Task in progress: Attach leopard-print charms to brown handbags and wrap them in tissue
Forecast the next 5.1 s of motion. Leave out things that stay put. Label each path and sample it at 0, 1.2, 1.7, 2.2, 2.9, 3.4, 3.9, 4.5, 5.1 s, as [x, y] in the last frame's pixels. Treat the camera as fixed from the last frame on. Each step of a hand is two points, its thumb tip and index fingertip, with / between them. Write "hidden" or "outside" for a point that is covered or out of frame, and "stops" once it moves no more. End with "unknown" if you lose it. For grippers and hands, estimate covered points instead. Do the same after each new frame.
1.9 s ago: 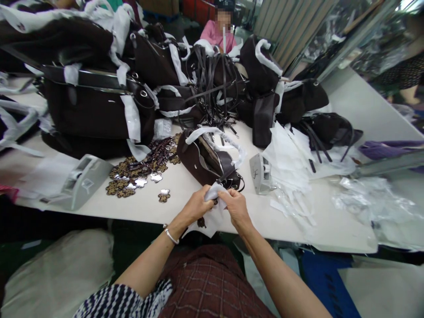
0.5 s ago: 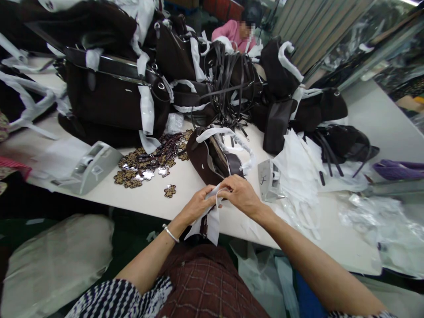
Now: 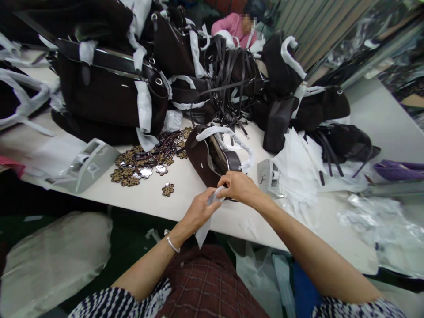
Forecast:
white tissue sheet: [208, 215] [215, 201] [216, 202] [218, 199] [217, 195] [217, 194] [215, 200] [214, 198] [211, 207]
piece of clear tape: hidden hidden [284, 199] [262, 195] [222, 189] hidden hidden hidden hidden
left hand: [221, 203]/[222, 194] [222, 198]/[218, 196] [224, 198]/[219, 197] [225, 198]/[220, 197] [221, 196]/[219, 198] [220, 197]/[218, 198] [220, 197]/[218, 196] [220, 198]/[216, 197] [213, 199]/[214, 199]
right hand: [219, 193]/[219, 188] [281, 185]/[280, 189] [286, 198]/[286, 198] unknown

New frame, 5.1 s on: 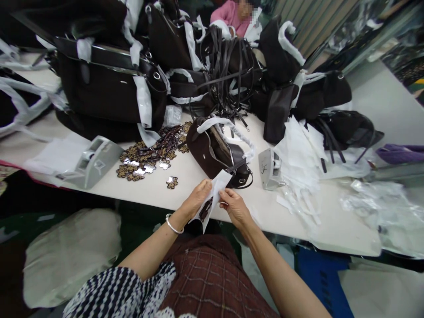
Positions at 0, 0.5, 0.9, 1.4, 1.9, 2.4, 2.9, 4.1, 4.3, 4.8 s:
white tissue sheet: [213, 194] [212, 204] [212, 193] [213, 193] [210, 197] [209, 200] stops
leopard-print charm with brown strap: [206, 209] hidden hidden hidden hidden hidden hidden [209, 217] [212, 218] hidden
left hand: [215, 186]/[216, 188] [211, 202]/[211, 203] [208, 200]/[207, 199] [205, 206]/[204, 206] [205, 212]/[201, 216] [205, 209]/[205, 207] [210, 214]/[204, 208] [202, 212]/[202, 216] [208, 212]/[206, 205] [211, 215]/[203, 204]
right hand: [221, 193]/[219, 194] [225, 193]/[210, 195] [210, 200]/[204, 198] [207, 198]/[208, 197] [217, 180]/[214, 179] [218, 179]/[214, 178] [214, 192]/[210, 189] [216, 197]/[212, 193] [216, 196]/[212, 193] [211, 197]/[212, 194]

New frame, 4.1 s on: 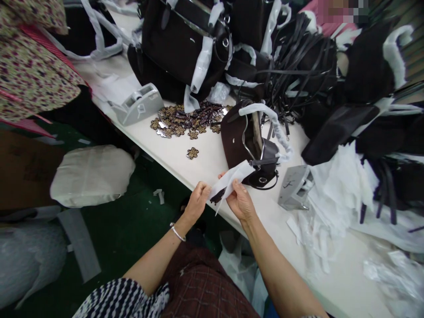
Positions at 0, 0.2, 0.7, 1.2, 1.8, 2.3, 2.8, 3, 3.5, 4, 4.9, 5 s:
white tissue sheet: [229, 182] [228, 184] [226, 184] [232, 179] [231, 183] [223, 185] [220, 186] [222, 187] [226, 187] [231, 184] stops
left hand: [213, 188]/[210, 193] [218, 191]/[217, 186] [219, 196]/[216, 183] [225, 197]/[225, 197] [221, 192]/[214, 198] [217, 193]/[213, 198] [214, 192]/[211, 198] [215, 196]/[211, 200] [221, 193]/[222, 190] [223, 195]/[222, 191] stops
right hand: [234, 180]/[230, 176] [234, 180]/[230, 176] [229, 178]/[229, 177] [236, 176]/[235, 178] [249, 160]/[249, 164] [230, 196]/[228, 189] [231, 181]/[227, 177] [230, 181]/[219, 170] [238, 176]/[235, 170] unknown

